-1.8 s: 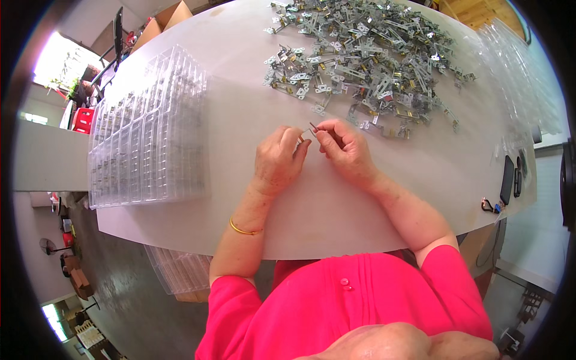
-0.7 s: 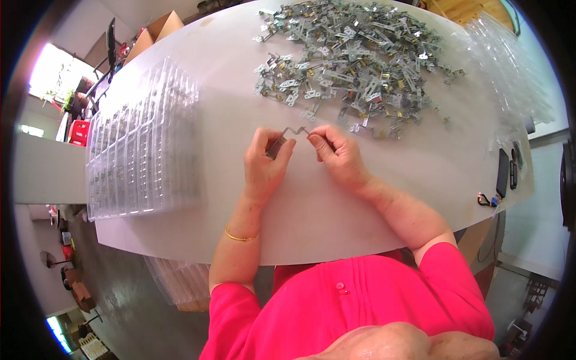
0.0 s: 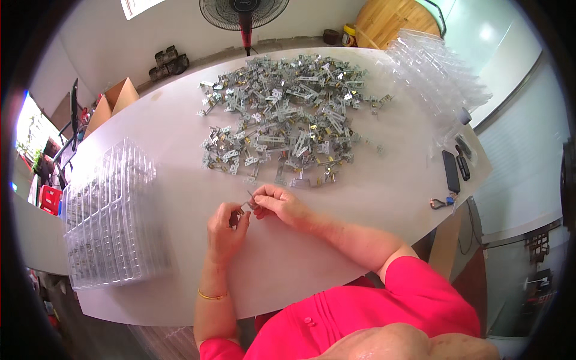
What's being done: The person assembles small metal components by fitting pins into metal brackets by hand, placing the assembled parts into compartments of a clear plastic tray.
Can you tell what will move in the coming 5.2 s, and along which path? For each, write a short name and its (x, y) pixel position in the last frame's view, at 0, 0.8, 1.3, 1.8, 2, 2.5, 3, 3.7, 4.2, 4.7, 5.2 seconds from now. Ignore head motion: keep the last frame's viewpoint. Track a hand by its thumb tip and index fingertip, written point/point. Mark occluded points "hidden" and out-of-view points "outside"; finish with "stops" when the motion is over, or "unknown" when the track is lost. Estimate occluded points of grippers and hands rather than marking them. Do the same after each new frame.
thin metal pin tool: (252, 196) (250, 205) (262, 187) (258, 188) (252, 195) (248, 201) (251, 204) (250, 198) (249, 199) (252, 197) (256, 190)
bent metal bracket: (241, 210) (245, 208) (245, 198) (231, 205) (232, 208) (235, 206) (244, 208) (236, 207) (247, 208) (254, 213) (243, 208)
left hand: (246, 213)/(238, 209) (248, 213)/(243, 210) (230, 208)/(235, 187) (219, 199)/(235, 197) (224, 200)/(238, 207) (234, 202)/(240, 213) (248, 210)/(243, 215) (229, 200)/(241, 213) (244, 209)/(246, 217) (258, 217)/(250, 219) (247, 210)/(242, 205)
right hand: (257, 197)/(252, 202) (255, 213)/(255, 208) (268, 187)/(263, 190) (262, 190)/(258, 192) (258, 200)/(254, 201) (254, 206)/(253, 204) (255, 207)/(254, 204) (254, 203)/(254, 204) (258, 200)/(252, 199) (257, 200)/(253, 198) (262, 192)/(257, 193)

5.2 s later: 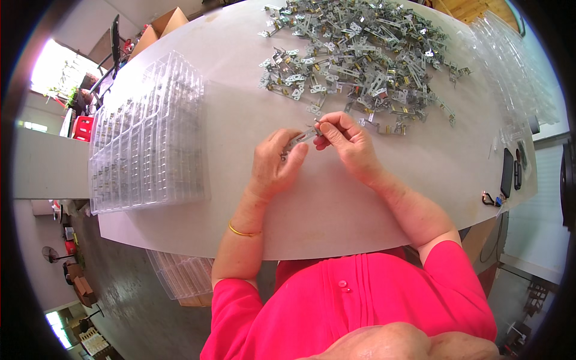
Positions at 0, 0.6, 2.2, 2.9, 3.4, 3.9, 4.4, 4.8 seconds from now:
bent metal bracket: (300, 139) (302, 125) (268, 124) (217, 125) (124, 164) (126, 155) hidden hidden
left hand: (304, 142)/(299, 136) (302, 137)/(297, 129) (270, 125)/(262, 127) (219, 128)/(213, 124) (123, 158)/(125, 162) (127, 153)/(127, 159) (134, 148)/(132, 153) (273, 107)/(269, 107)

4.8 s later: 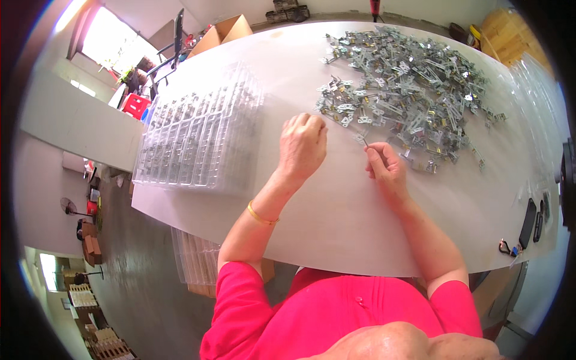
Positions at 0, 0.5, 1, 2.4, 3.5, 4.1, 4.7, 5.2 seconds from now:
thin metal pin tool: (366, 144) (376, 138) (363, 145) (375, 146) (339, 145) stops
bent metal bracket: (364, 134) (365, 128) (353, 146) (353, 157) (321, 142) (324, 148) (330, 155) (321, 147)
left hand: (324, 129)/(321, 128) (354, 149)/(357, 142) (345, 158)/(351, 151) (352, 163)/(347, 156) (316, 139)/(324, 140) (320, 144)/(325, 144) (334, 155)/(334, 152) (315, 139)/(323, 143)
right hand: (369, 151)/(365, 151) (378, 144)/(374, 144) (367, 153)/(365, 153) (376, 154)/(373, 152) (343, 151)/(342, 149) (340, 155)/(341, 151) (341, 153)/(341, 151) (342, 151)/(343, 152)

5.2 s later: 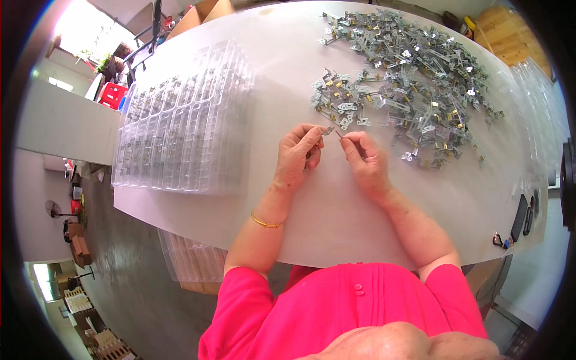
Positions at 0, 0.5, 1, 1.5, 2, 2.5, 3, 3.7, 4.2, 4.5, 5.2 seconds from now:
thin metal pin tool: (340, 136) (338, 136) (338, 137) (339, 142) (352, 139) (344, 145) (355, 131) (337, 139) (334, 139) (345, 136) (338, 135)
bent metal bracket: (320, 138) (324, 137) (329, 143) (332, 148) (337, 149) (326, 155) (330, 135) (320, 146) (329, 144) (335, 150) (318, 143)
left hand: (315, 128)/(323, 133) (319, 132)/(325, 134) (328, 138)/(323, 139) (332, 145)/(327, 145) (333, 145)/(330, 148) (318, 134)/(334, 144) (320, 136)/(333, 126) (319, 131)/(323, 146) (333, 144)/(330, 154) (337, 149)/(334, 156) (317, 132)/(320, 146)
right hand: (344, 142)/(344, 143) (343, 143)/(344, 144) (343, 145)/(340, 139) (350, 142)/(339, 139) (353, 143)/(352, 141) (348, 148)/(349, 147) (356, 133)/(352, 132) (340, 146)/(341, 146) (339, 148)/(341, 141) (347, 142)/(349, 140) (343, 141)/(344, 141)

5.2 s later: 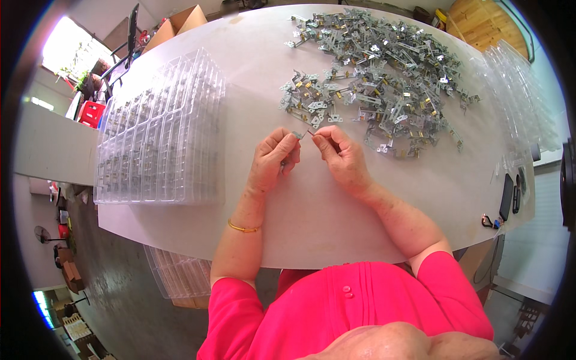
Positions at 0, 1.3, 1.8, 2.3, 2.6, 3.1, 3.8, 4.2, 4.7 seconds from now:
thin metal pin tool: (311, 134) (323, 124) (314, 129) (307, 136) stops
bent metal bracket: (292, 144) (313, 139) (305, 132) (299, 137) (272, 116) (258, 125) (271, 130) (157, 130) (150, 90)
left hand: (290, 133)/(294, 147) (303, 145)/(302, 145) (304, 140)/(300, 139) (306, 140)/(298, 135) (271, 125)/(272, 131) (261, 130)/(250, 136) (273, 134)/(266, 135) (157, 128)/(156, 133) (150, 92)/(148, 98)
right hand: (317, 140)/(317, 139) (327, 129)/(324, 125) (320, 137)/(318, 131) (316, 142)/(314, 137) (316, 142)/(316, 139) (315, 145)/(314, 142) (318, 142)/(315, 140) stops

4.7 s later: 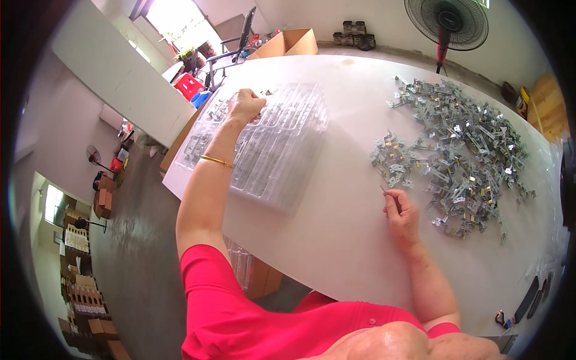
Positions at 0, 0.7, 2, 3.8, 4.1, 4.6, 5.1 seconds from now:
thin metal pin tool: (383, 191) (378, 193) (331, 233) (425, 227) (415, 229) stops
bent metal bracket: hidden hidden (389, 171) (398, 224) (397, 230) (398, 225) (401, 235)
bent metal bracket: hidden hidden (398, 204) (375, 201) stops
left hand: (262, 101)/(258, 104) (276, 102)/(266, 102) (389, 150)/(386, 154) (401, 213)/(402, 223) (401, 220)/(400, 229) (400, 224)/(397, 227) (403, 238)/(402, 234)
right hand: (386, 197)/(385, 195) (382, 200)/(381, 198) (342, 238)/(344, 237) (419, 241)/(417, 236) (417, 240)/(415, 236) stops

